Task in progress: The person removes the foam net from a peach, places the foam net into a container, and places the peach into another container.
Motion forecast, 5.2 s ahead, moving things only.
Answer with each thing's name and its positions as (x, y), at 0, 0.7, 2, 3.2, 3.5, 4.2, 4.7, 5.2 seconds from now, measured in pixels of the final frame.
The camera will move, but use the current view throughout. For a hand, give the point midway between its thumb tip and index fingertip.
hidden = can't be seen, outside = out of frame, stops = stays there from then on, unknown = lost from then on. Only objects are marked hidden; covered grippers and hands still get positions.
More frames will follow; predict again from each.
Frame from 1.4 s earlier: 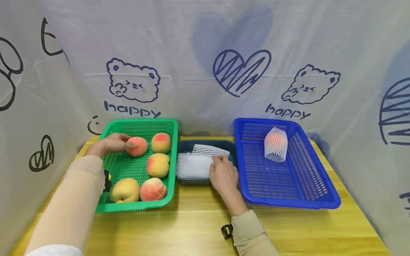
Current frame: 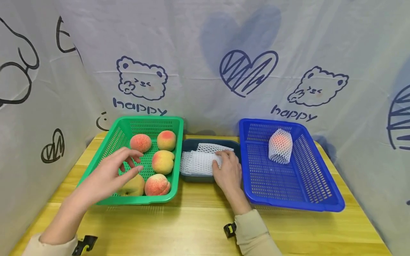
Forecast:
speckled pink and yellow peach: (281, 144) (281, 144) (281, 144) (279, 143) (279, 143) (280, 143) (280, 133) (272, 127)
white foam net sleeve: (281, 147) (281, 147) (281, 147) (279, 147) (279, 147) (280, 147) (280, 137) (272, 131)
left hand: (146, 162) (157, 197) stops
right hand: (213, 155) (215, 151) (270, 126) (270, 137) (270, 137) (272, 136) (271, 125) (263, 119)

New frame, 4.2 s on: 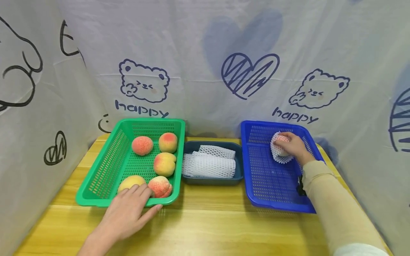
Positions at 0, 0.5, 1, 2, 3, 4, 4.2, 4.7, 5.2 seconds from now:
speckled pink and yellow peach: (281, 145) (282, 135) (273, 130) (234, 170) (212, 209) (208, 208) (207, 208) (204, 210) (204, 210)
white foam net sleeve: (281, 149) (281, 139) (273, 133) (233, 175) (213, 214) (207, 211) (207, 210) (207, 214) (207, 214)
right hand: (273, 138) (272, 127) (264, 121) (223, 163) (204, 203) (201, 203) (203, 203) (216, 198) (244, 190)

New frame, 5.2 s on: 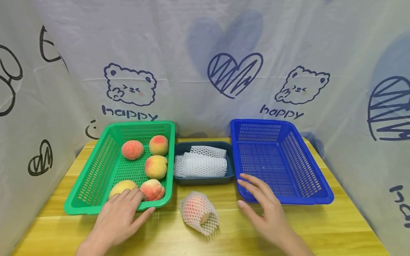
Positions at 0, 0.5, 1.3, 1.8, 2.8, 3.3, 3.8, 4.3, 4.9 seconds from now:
left hand: (151, 203) (150, 203) (150, 203) (152, 196) (195, 197) (207, 201) (205, 202) (203, 204) (207, 203)
right hand: (235, 187) (260, 184) (262, 194) stops

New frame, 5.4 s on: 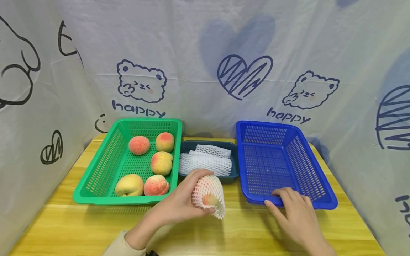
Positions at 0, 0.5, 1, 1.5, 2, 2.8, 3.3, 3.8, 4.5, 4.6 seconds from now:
speckled pink and yellow peach: (208, 192) (208, 173) (211, 166) (214, 166) (215, 163) (217, 165) (215, 169) (214, 169) (210, 171) (209, 171)
white foam net sleeve: (209, 196) (212, 175) (214, 167) (216, 166) (217, 164) (219, 165) (217, 169) (215, 169) (210, 172) (210, 172)
left hand: (212, 189) (211, 171) (213, 163) (214, 164) (211, 162) (195, 154) (195, 162) (194, 160) (206, 169) (206, 169)
right hand: (264, 193) (248, 171) (214, 158) (210, 159) (216, 155) (220, 158) (217, 160) (216, 159) (210, 161) (210, 162)

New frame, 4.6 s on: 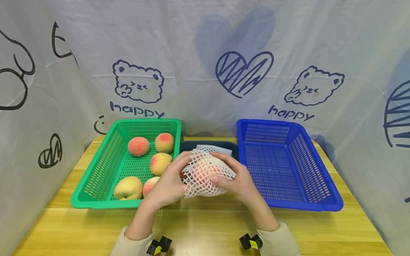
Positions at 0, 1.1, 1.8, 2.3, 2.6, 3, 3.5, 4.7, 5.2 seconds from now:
speckled pink and yellow peach: (208, 173) (198, 164) (186, 157) (160, 153) (145, 149) (136, 149) (134, 150) (138, 163) (137, 164)
white foam net sleeve: (208, 174) (212, 168) (218, 164) (216, 157) (207, 158) stops
left hand: (204, 171) (194, 161) (186, 156) (163, 151) (149, 148) (140, 147) (138, 148) (141, 159) (138, 160)
right hand: (209, 163) (218, 157) (224, 153) (225, 151) (218, 150) (218, 152) (213, 156) stops

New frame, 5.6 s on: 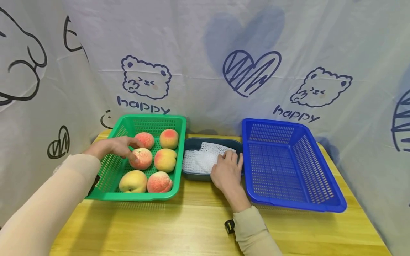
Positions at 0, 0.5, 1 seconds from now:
right hand: (217, 159) (214, 154) (211, 149)

